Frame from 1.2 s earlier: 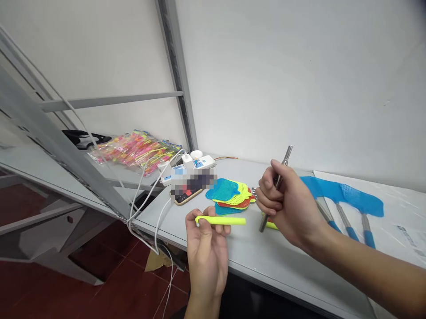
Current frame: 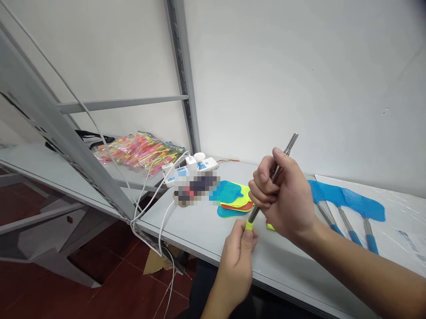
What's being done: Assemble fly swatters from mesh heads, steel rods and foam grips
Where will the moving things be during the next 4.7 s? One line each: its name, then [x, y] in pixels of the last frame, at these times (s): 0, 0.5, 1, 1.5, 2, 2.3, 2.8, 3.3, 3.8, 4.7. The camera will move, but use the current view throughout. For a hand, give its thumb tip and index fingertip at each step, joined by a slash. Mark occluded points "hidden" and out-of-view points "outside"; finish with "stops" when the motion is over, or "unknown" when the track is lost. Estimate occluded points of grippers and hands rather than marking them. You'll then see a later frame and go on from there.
neon yellow foam grip: [249, 228] [244, 228] [251, 234] [254, 239] [224, 195] [222, 199] [221, 200] [250, 227] [297, 266] [309, 283]
telescopic steel rod: [273, 178] [252, 199] [258, 203] [258, 212] [235, 177] [233, 183] [232, 183] [268, 204] [324, 251] [335, 266]
neon yellow mesh swatter head: [243, 196] [243, 196] [243, 196] [243, 196] [243, 196] [242, 197] [249, 179] [344, 180] outside outside
left hand: [250, 228]/[258, 241] [244, 230]/[253, 237] [253, 237]/[257, 252] [255, 240]/[260, 255] [229, 196]/[228, 191] [227, 201]/[224, 194] [226, 201]/[225, 197] [256, 221]/[251, 238] [320, 268]/[314, 272] [337, 285]/[326, 307]
right hand: [273, 150]/[270, 182] [239, 188]/[228, 195] [258, 158]/[255, 189] [260, 173]/[259, 205] [240, 178]/[245, 181] [240, 192]/[246, 189] [251, 173]/[258, 177] [362, 183]/[355, 182] outside outside

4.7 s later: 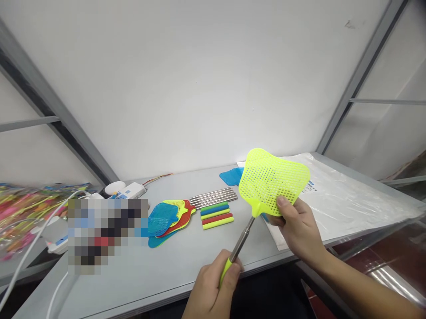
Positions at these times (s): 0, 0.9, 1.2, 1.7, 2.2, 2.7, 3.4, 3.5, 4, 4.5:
neon yellow foam grip: [226, 270] hidden hidden hidden hidden hidden hidden hidden hidden [140, 300]
telescopic steel rod: [241, 241] [240, 247] [242, 245] [240, 260] [255, 232] [285, 212] [282, 217] [287, 217] [302, 204] [317, 195]
neon yellow mesh swatter head: [273, 181] [269, 192] [266, 190] [246, 215] [275, 174] [336, 126] [374, 123] [372, 130] outside hidden
left hand: [239, 259]/[242, 279] [237, 258]/[247, 273] [240, 255]/[245, 277] [243, 256]/[251, 279] [253, 257]/[250, 283] [263, 265]/[258, 297] [231, 281]/[225, 305] [234, 280]/[230, 300] [226, 277]/[222, 303] [209, 264]/[205, 282]
right hand: [275, 197]/[275, 211] [259, 204]/[258, 208] [256, 203]/[260, 212] [242, 229]/[236, 222] [252, 228]/[254, 242] [288, 191]/[280, 203] [300, 191]/[287, 197] [276, 215]/[266, 222] [325, 173]/[314, 183] [326, 182]/[312, 197]

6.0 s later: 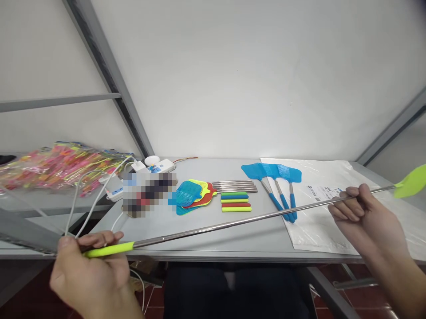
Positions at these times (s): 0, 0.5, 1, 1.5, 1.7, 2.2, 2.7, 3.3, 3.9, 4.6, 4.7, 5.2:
neon yellow foam grip: hidden [213, 235] [202, 239] [236, 238] [235, 244] [269, 259] [260, 244] [276, 241] [340, 233] [288, 206] stops
telescopic steel rod: [266, 216] [289, 216] [289, 221] [294, 229] [294, 232] [308, 247] [289, 228] [299, 223] [299, 185] [271, 183] stops
neon yellow mesh swatter head: [414, 181] [381, 185] [412, 188] [409, 202] [400, 203] [405, 215] [360, 195] [368, 189] [286, 153] [260, 166] stops
right hand: [358, 184]/[359, 194] [310, 201]/[294, 204] [355, 187]/[322, 181] [338, 197]/[307, 190] [331, 201]/[301, 198] [314, 217]/[276, 210] [334, 197]/[326, 192] [289, 226]/[277, 220] [298, 191]/[293, 189] [274, 183]/[273, 186] [274, 184]/[273, 187] [274, 185]/[273, 183]

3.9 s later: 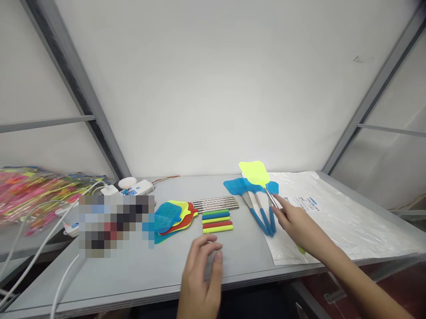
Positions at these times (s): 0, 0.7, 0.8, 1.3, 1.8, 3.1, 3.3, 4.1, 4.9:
neon yellow foam grip: [300, 246] [269, 223] [268, 225] [266, 226] [257, 222] stops
telescopic steel rod: [273, 200] [252, 199] [251, 199] [251, 199] hidden [249, 202] stops
neon yellow mesh swatter head: [254, 173] [243, 184] stops
neon yellow foam grip: [218, 229] [218, 229] [218, 229] [218, 229] [218, 229] [210, 235] [208, 235] [198, 242] [197, 245]
telescopic steel rod: [214, 198] [214, 198] [214, 198] [214, 198] [210, 201] [212, 239] [210, 239] [215, 197] [192, 201]
left hand: [218, 255]/[222, 251] [161, 248]/[165, 246] [163, 248]/[166, 246] [165, 248]/[169, 246] [165, 247]/[170, 243] [165, 245]/[168, 240] [168, 247]/[174, 243] [201, 243]/[207, 249] [197, 249]/[206, 246]
right hand: [273, 206]/[270, 204] [254, 199]/[254, 201] [254, 200]/[254, 202] [254, 201]/[254, 199] [220, 199]/[217, 199] [216, 234]/[213, 234] [214, 237]/[211, 234] [214, 181]/[208, 197] [193, 190]/[188, 211]

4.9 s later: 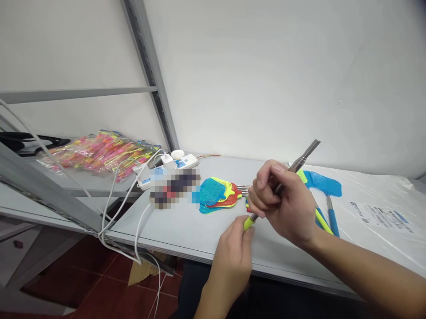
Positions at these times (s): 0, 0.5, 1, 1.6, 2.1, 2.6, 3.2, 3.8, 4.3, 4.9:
neon yellow foam grip: [248, 224] [245, 234] [245, 233] [250, 242] [201, 207] [204, 209] [201, 214] [249, 241] [252, 241] [255, 239]
telescopic steel rod: [286, 179] [261, 190] [255, 202] [252, 215] [203, 185] [207, 185] [207, 189] [275, 210] [284, 220] [285, 223]
neon yellow mesh swatter head: [226, 188] [226, 188] [226, 188] [226, 188] [226, 188] [226, 192] [236, 147] [311, 160] [343, 185] [345, 191]
left hand: [250, 228]/[257, 228] [250, 233]/[257, 234] [249, 236]/[253, 244] [252, 241]/[258, 252] [204, 208]/[204, 195] [205, 209]/[206, 200] [207, 211]/[211, 207] [262, 233]/[262, 226] [260, 241]/[262, 226] [257, 241]/[263, 222]
right hand: [271, 166]/[267, 190] [244, 188]/[236, 203] [259, 160]/[268, 199] [260, 178]/[267, 219] [219, 175]/[222, 178] [212, 182]/[219, 182] [244, 134]/[247, 136] [339, 161]/[328, 160] [372, 197]/[371, 187] [371, 205]/[374, 193]

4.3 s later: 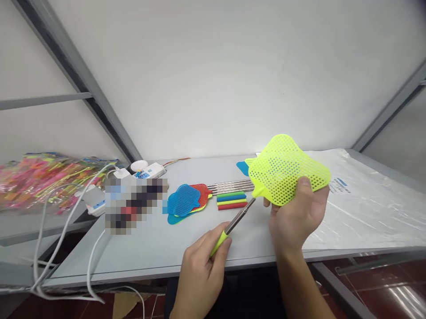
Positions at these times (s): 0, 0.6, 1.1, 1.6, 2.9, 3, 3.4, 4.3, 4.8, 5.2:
neon yellow foam grip: [218, 244] [221, 241] [217, 245] [223, 245] hidden hidden hidden hidden [124, 308] [117, 318]
telescopic steel rod: [240, 216] [240, 220] [236, 222] [239, 227] [261, 226] [266, 229] [260, 238] [321, 209] [306, 224] [309, 230]
neon yellow mesh swatter head: [286, 170] [290, 176] [279, 178] [282, 177] [305, 162] [309, 162] [279, 189] outside outside outside
left hand: [227, 241]/[229, 225] [224, 242]/[229, 221] [224, 244]/[228, 226] [226, 248]/[231, 228] [245, 254]/[246, 276] [252, 257]/[254, 278] [263, 249]/[265, 274] [262, 265]/[258, 289] [234, 257]/[227, 275] [196, 253]/[178, 256]
right hand: [304, 178]/[305, 169] [306, 184]/[309, 172] [290, 180]/[292, 174] [266, 187]/[271, 196] [272, 186]/[270, 197] [283, 185]/[278, 195] [262, 211]/[262, 223] [351, 174]/[331, 186] [365, 191]/[343, 201] [424, 196]/[390, 203]

